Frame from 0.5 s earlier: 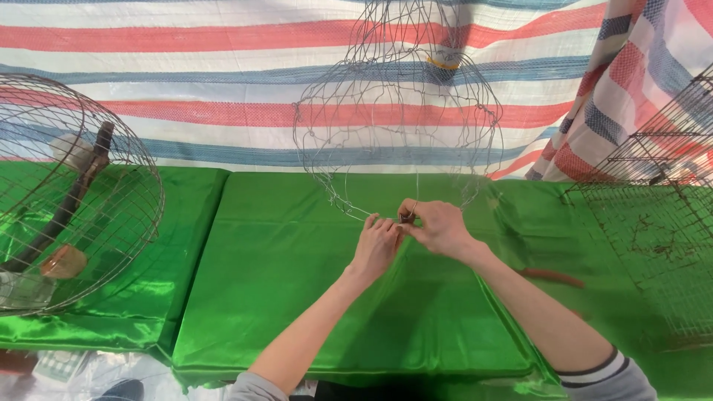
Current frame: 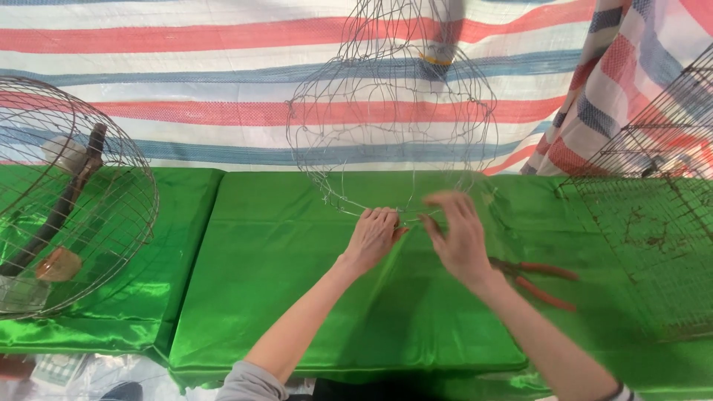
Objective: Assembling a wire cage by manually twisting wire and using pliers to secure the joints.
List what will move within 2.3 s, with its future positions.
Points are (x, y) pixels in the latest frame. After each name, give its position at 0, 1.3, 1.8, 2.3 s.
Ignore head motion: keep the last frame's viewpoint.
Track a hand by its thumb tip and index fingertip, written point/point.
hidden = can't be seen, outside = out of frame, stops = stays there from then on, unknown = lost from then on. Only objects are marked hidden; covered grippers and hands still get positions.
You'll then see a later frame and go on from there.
short piece of thin wire: (408, 222) (391, 235) (389, 242) (398, 235)
left hand: (405, 232)/(393, 226) (388, 246)/(394, 230) (387, 246)/(392, 222) (393, 235)/(390, 227)
right hand: (422, 215)/(421, 200) (390, 230)/(394, 227) (390, 240)/(387, 235) (390, 249)/(391, 233)

